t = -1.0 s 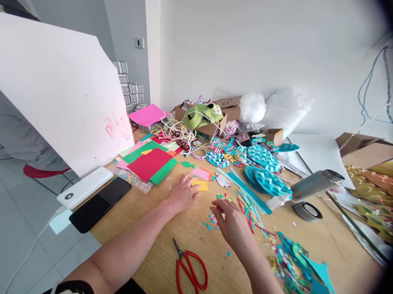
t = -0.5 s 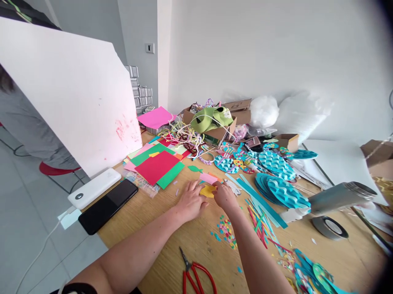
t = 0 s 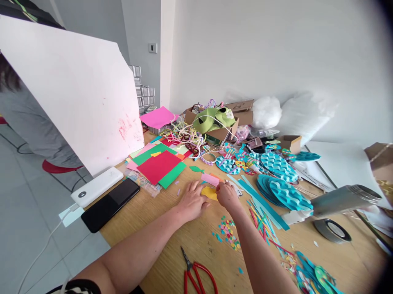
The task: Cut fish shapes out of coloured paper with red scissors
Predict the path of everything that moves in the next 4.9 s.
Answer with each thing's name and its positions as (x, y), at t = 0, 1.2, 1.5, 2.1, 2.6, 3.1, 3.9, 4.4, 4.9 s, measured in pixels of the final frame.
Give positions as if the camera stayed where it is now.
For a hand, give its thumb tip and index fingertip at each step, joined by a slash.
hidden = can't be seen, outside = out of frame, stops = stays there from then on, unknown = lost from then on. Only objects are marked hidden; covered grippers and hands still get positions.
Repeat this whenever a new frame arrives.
red-handled scissors: (196, 275) (196, 275) (196, 275) (192, 274) (231, 258) (257, 233) (241, 232) (237, 232) (226, 234)
small yellow paper piece: (209, 193) (209, 194) (210, 195) (210, 194) (210, 194) (214, 198) (219, 226) (217, 211) (211, 198)
left hand: (207, 205)/(208, 202) (205, 195)/(206, 194) (207, 196)/(208, 193) (205, 195)/(206, 194) (207, 195)/(206, 193) (211, 199)/(210, 196) (222, 233)/(223, 227) (221, 220)/(221, 214) (217, 206)/(218, 200)
right hand: (215, 190)/(217, 186) (253, 205)/(252, 197) (281, 253)/(267, 252) (206, 283)/(197, 276) (225, 259)/(225, 258) (247, 221)/(248, 221) (228, 220)/(237, 222) (223, 221)/(232, 220) (219, 221)/(217, 228)

